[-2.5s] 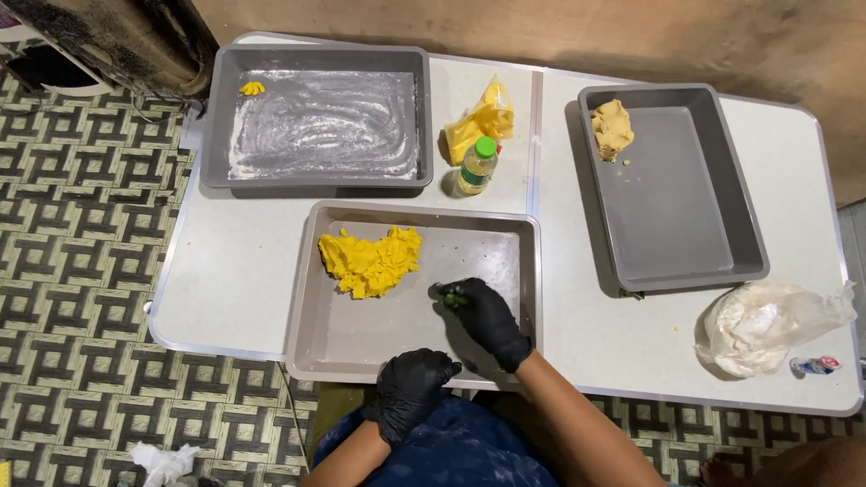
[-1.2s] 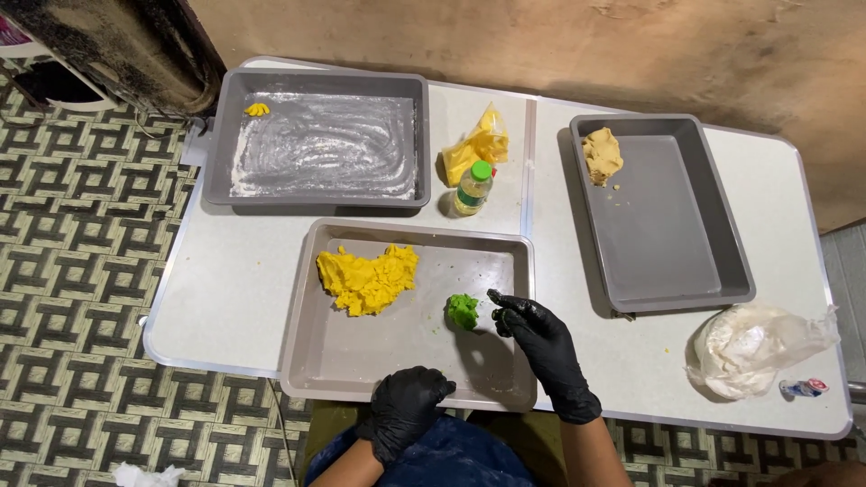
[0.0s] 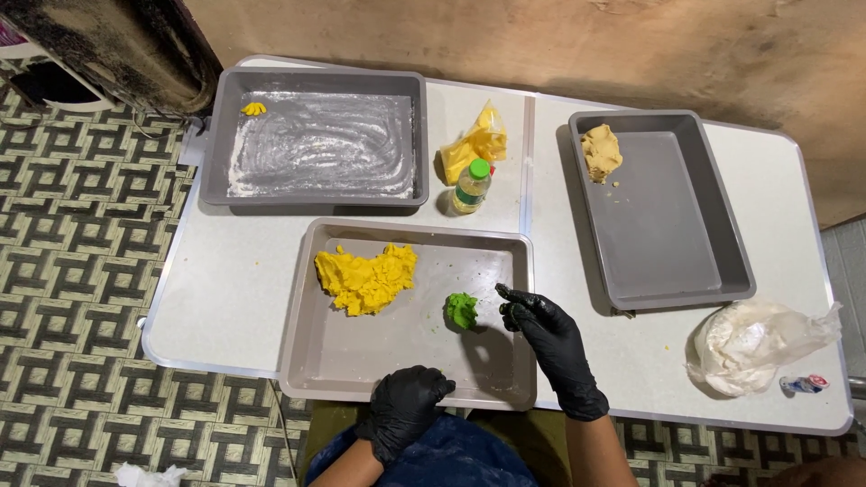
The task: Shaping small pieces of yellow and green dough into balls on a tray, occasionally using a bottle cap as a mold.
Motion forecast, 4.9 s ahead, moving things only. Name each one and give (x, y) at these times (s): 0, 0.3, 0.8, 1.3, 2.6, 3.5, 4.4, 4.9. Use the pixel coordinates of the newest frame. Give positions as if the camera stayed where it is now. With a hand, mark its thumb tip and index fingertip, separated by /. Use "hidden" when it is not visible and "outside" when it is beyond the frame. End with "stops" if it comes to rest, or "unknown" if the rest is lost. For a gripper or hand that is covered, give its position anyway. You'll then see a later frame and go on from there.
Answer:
green dough lump: (461, 311) (461, 311) (461, 311) (461, 311) (437, 326) hidden hidden hidden
right hand: (515, 311)/(506, 291) (508, 306)/(508, 291) (511, 304)/(502, 285) (482, 292)/(469, 269) (447, 330)/(436, 314) (421, 342)/(422, 302) (453, 321)/(440, 314) (437, 331)/(439, 297)

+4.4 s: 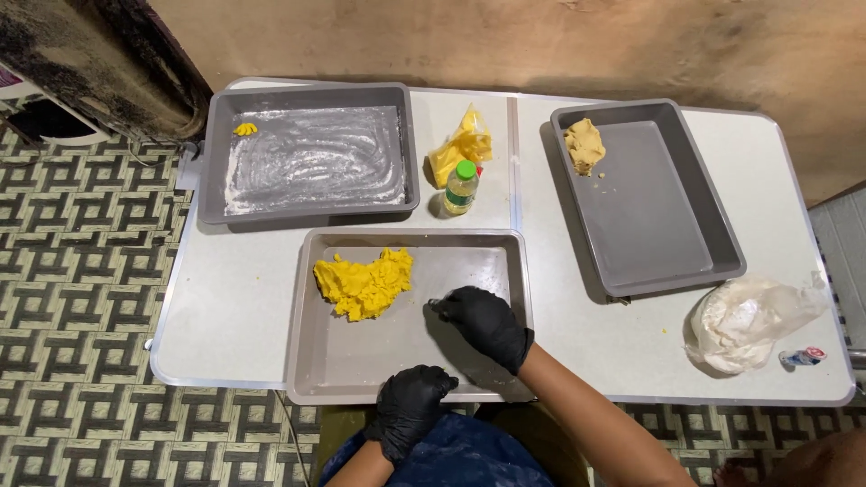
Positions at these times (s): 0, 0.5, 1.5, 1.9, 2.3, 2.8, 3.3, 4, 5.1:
green dough lump: hidden hidden (430, 328) (442, 322) (444, 319) (447, 317) (430, 320) hidden (441, 290)
right hand: (448, 319)/(435, 313) (434, 330)/(434, 296) (450, 342)/(429, 308) (463, 331)/(437, 305) (445, 330)/(428, 299) (449, 321)/(431, 307) (432, 321)/(430, 307) (434, 343)/(421, 319) (427, 295)/(436, 300)

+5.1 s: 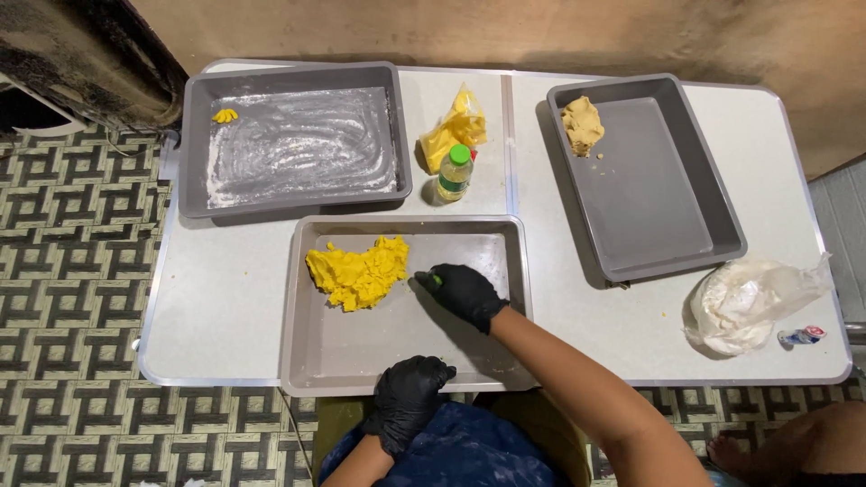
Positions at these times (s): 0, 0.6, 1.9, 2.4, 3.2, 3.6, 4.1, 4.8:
green dough lump: (436, 281) (432, 289) (433, 272) (455, 296) (427, 303) (441, 304) hidden hidden
left hand: (439, 381)/(452, 373) (436, 380)/(451, 373) (439, 380)/(451, 373) (437, 380)/(450, 372) (463, 392)/(444, 380) (450, 385)/(448, 375) (437, 387)/(452, 373) (435, 385)/(454, 373)
right hand: (421, 287)/(431, 291) (414, 295)/(436, 293) (422, 271)/(439, 287) (471, 273)/(463, 265) (422, 308)/(429, 283) (428, 275)/(445, 269) (430, 273)/(448, 286) (413, 317)/(428, 319)

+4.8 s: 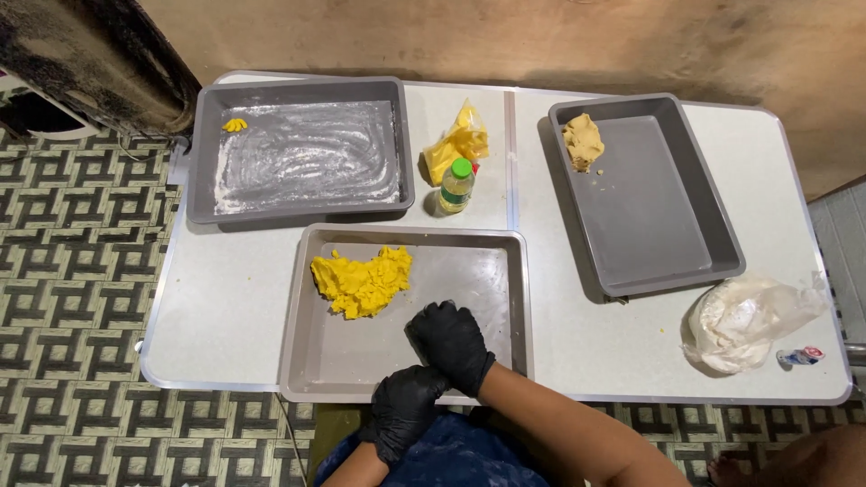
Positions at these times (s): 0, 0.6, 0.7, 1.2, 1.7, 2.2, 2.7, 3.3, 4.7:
green dough lump: hidden hidden hidden hidden (442, 288) (439, 295) (435, 302) hidden (425, 320)
right hand: (412, 325)/(427, 327) (388, 330)/(406, 334) (401, 332)/(419, 334) (423, 314)/(431, 321) (431, 321)/(433, 300) (412, 287)/(432, 299) (428, 309)/(444, 305) (414, 311)/(430, 319) (417, 340)/(425, 318)

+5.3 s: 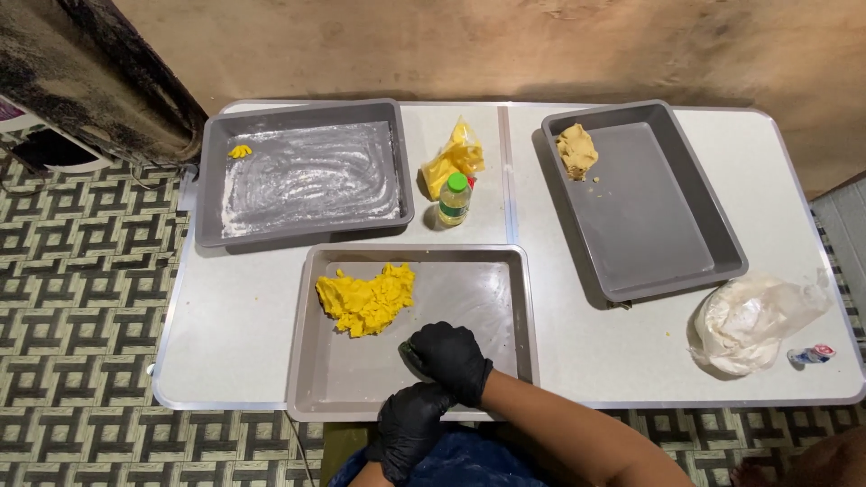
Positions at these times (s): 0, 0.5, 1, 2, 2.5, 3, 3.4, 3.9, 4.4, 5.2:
green dough lump: (429, 341) (431, 345) hidden hidden (448, 305) (442, 314) (447, 313) (453, 312) (449, 317) (442, 323)
right hand: (409, 349)/(425, 358) (429, 355)/(431, 332) (409, 340)/(427, 346) (439, 302)/(453, 313) (432, 305)/(443, 314) (448, 310)/(451, 314) (417, 321)/(435, 331) (440, 334)/(440, 314) (413, 321)/(429, 331) (432, 318)/(432, 278)

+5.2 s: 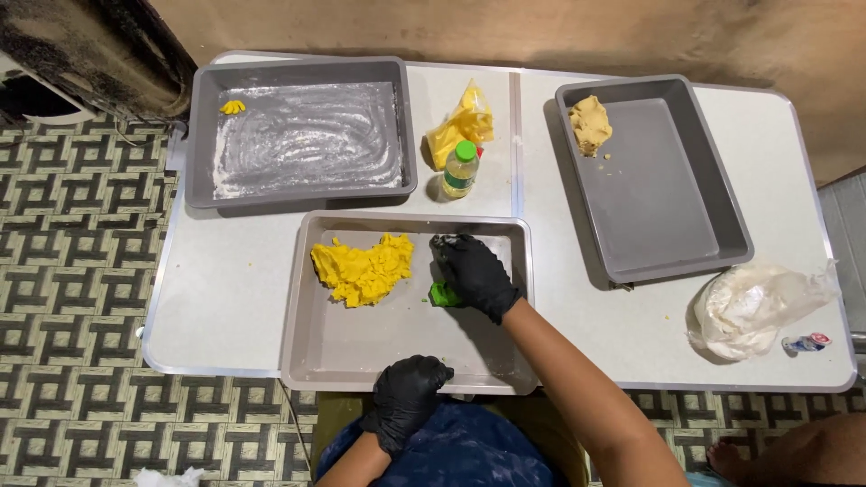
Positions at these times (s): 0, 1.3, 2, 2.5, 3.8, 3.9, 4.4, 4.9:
green dough lump: (444, 294) (451, 312) (460, 269) hidden (443, 282) (444, 306) (442, 282) (451, 283)
left hand: (437, 380)/(449, 371) (459, 394)/(452, 381) (462, 392)/(440, 389) (462, 394)/(447, 383) stops
right hand: (433, 288)/(435, 246) (438, 312)/(450, 315) (456, 304)/(450, 272) (414, 293)/(429, 296) (446, 279)/(439, 275) (468, 264)/(457, 258) (419, 279)/(430, 295) (434, 288)/(437, 283)

